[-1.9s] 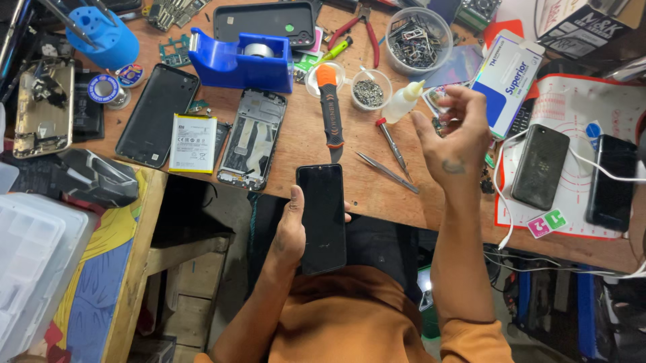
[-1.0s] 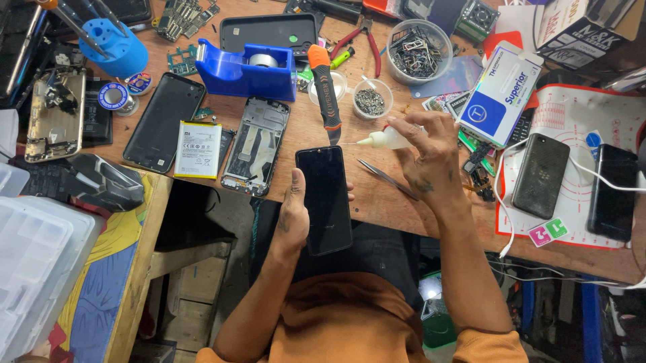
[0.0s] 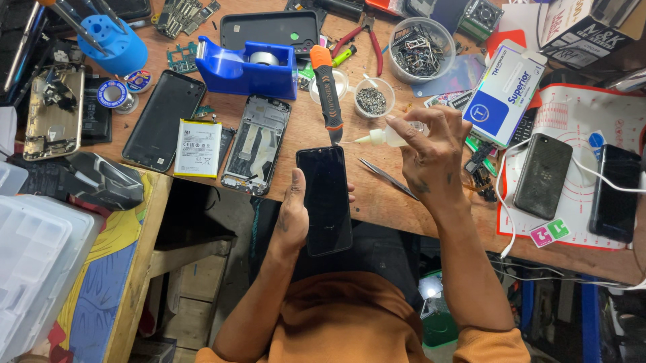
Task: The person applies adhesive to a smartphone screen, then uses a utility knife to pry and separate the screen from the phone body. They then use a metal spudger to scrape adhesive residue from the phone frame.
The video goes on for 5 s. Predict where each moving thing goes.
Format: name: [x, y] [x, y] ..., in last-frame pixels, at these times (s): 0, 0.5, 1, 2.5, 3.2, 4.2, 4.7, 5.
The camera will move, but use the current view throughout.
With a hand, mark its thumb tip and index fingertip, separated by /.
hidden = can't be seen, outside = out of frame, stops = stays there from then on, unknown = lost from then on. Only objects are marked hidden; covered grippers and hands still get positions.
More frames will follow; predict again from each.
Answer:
black smartphone: [325, 201] [325, 200] [326, 202] [316, 222] [313, 219] [310, 221] [304, 224] [304, 227]
orange and black utility knife: [327, 93] [325, 92] [328, 92] [372, 118] [367, 119] [359, 123] [352, 128] [360, 125]
small squeeze bottle with needle tip: [398, 133] [399, 137] [403, 118] stops
left hand: [291, 168]/[339, 171] [290, 169]/[339, 172] [292, 171]/[340, 174] [281, 195]/[331, 195] [282, 194]/[327, 195] [279, 194]/[327, 199] [269, 199]/[318, 199] [271, 197]/[322, 195]
right hand: [403, 142]/[387, 119] [402, 147]/[390, 123] [382, 125]/[404, 105] [343, 166]/[350, 152] [339, 161]/[344, 149] [340, 163]/[339, 152] [340, 169]/[336, 157] [345, 172]/[341, 154]

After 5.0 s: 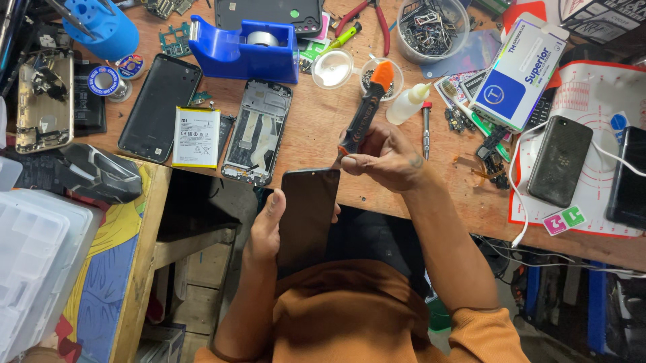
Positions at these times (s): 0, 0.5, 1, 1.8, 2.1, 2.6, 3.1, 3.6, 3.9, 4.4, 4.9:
black smartphone: [306, 220] [330, 163] [326, 192] [331, 207] [333, 203] [333, 198] [333, 201] [334, 204] [331, 201] [342, 193] [342, 194]
orange and black utility knife: [365, 112] [417, 59] [372, 88] [355, 116] [379, 100] [398, 115] [386, 143] [379, 145] [399, 136] [423, 130] [421, 137]
left hand: [272, 189]/[325, 186] [298, 149]/[335, 137] [305, 137]/[313, 125] [311, 157]/[327, 156] [309, 154]/[325, 148] [302, 155]/[315, 146] [298, 162]/[309, 152] [299, 162]/[309, 154] [298, 159]/[310, 154] [314, 141]/[328, 139] [314, 142]/[329, 142]
right hand: [349, 163]/[345, 143] [369, 123]/[373, 109] [348, 139]/[359, 95] [351, 149]/[342, 127] [347, 144]/[354, 118] [355, 146]/[369, 133] [347, 148]/[356, 144] [345, 152]/[358, 146] [349, 152]/[362, 148] [374, 143]/[385, 138] [369, 151]/[382, 141]

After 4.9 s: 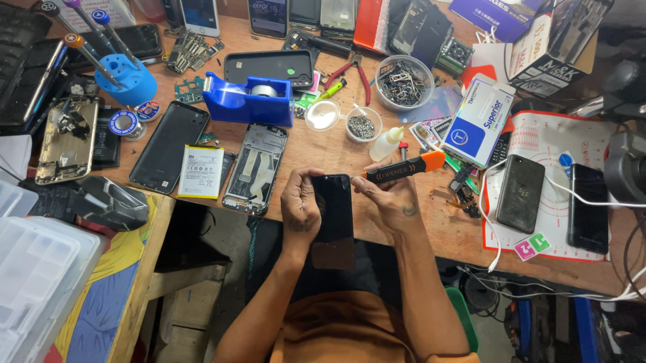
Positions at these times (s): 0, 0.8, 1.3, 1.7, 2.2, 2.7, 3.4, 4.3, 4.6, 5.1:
black smartphone: [332, 221] [347, 219] [343, 219] [342, 217] [341, 215] [341, 216] [341, 217] [341, 210] stops
orange and black utility knife: [400, 169] [400, 167] [399, 169] [397, 165] [393, 167] [394, 165] [394, 170] [388, 187] [386, 186] [375, 191]
left hand: [307, 175]/[321, 175] [367, 205]/[344, 169] [362, 196]/[341, 167] [366, 193]/[341, 168] [359, 178]/[335, 165] [358, 184]/[338, 166] [358, 181]/[335, 167] [335, 161]/[331, 162] [334, 161]/[329, 163] [326, 159]/[323, 168]
right hand: [356, 183]/[367, 173] [360, 177]/[366, 170] [369, 174]/[367, 168] [368, 170]/[373, 164] [362, 168]/[367, 165] [368, 169]/[369, 167] [363, 169]/[366, 168] [357, 181]/[365, 178] [355, 178]/[363, 176] [348, 180]/[360, 179]

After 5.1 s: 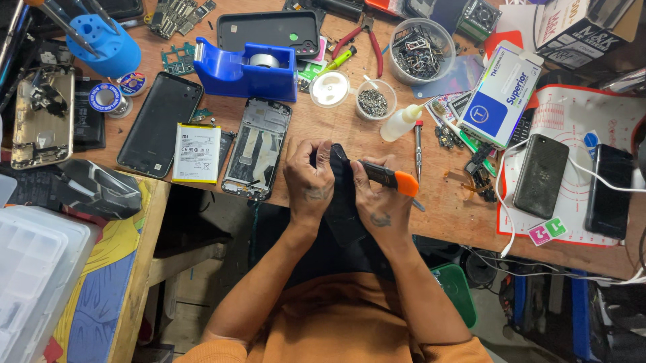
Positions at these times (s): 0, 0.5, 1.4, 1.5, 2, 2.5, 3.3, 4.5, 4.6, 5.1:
orange and black utility knife: [384, 175] [388, 166] [392, 168] [375, 180] [400, 152] [387, 175] [399, 157] stops
right hand: [354, 163]/[367, 163] [355, 157]/[368, 159] [359, 163]/[367, 162] [351, 164]/[366, 167] [365, 154]/[362, 155] [355, 164]/[367, 164] [361, 157]/[368, 156] [362, 162]/[364, 152] stops

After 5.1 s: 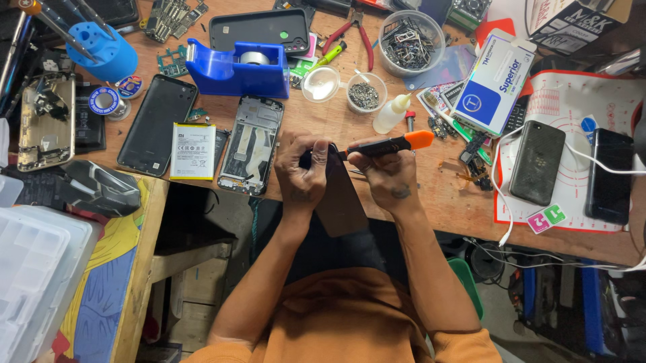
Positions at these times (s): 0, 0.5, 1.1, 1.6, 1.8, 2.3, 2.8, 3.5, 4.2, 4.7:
orange and black utility knife: [388, 145] [384, 148] [376, 135] [374, 141] [374, 141] [388, 149] [370, 181] [375, 184] [366, 188] [350, 203]
left hand: [326, 139]/[326, 141] [332, 140]/[322, 143] [332, 135]/[324, 143] [333, 133]/[322, 143] [340, 134]/[324, 146] [335, 131]/[322, 147] [329, 130]/[319, 147] [329, 139]/[317, 149] [327, 141]/[316, 151] [325, 142]/[315, 153]
right hand: [351, 159]/[355, 147] [350, 159]/[353, 147] [347, 150]/[346, 146] [344, 157]/[347, 145] [344, 156]/[346, 144] [356, 151]/[359, 150] [342, 169]/[356, 164] [344, 170]/[356, 168] [340, 169]/[353, 170] [334, 174]/[342, 177]

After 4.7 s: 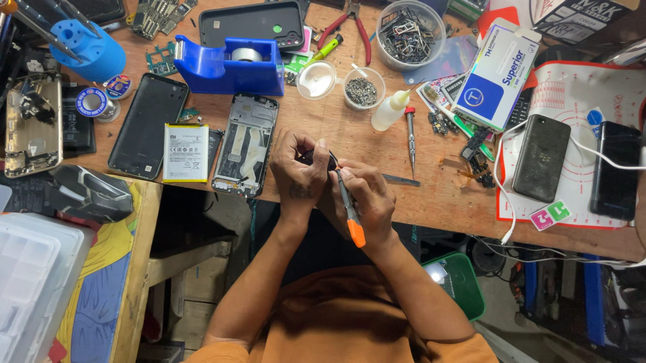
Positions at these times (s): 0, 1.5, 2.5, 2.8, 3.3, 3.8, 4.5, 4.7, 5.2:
black smartphone: [329, 196] [338, 193] [342, 190] [341, 190] [345, 205] [352, 211] [366, 190] [363, 192] [354, 194]
orange and black utility knife: [348, 205] [379, 154] [399, 159] [371, 162] [377, 159] [377, 159] hidden hidden hidden
left hand: [322, 140]/[312, 151] [322, 138]/[316, 144] [330, 134]/[316, 144] [328, 135]/[313, 145] [343, 147]/[330, 151] [345, 161]/[335, 158] [370, 176]/[345, 131] [358, 177]/[343, 128] [352, 189]/[337, 127]
right hand: [332, 174]/[340, 177] [343, 166]/[345, 157] [387, 179]/[404, 156] [374, 172]/[378, 153] [354, 186]/[335, 160] [363, 193]/[333, 168] [365, 208]/[359, 145] [359, 208]/[358, 146] [348, 219]/[353, 146]

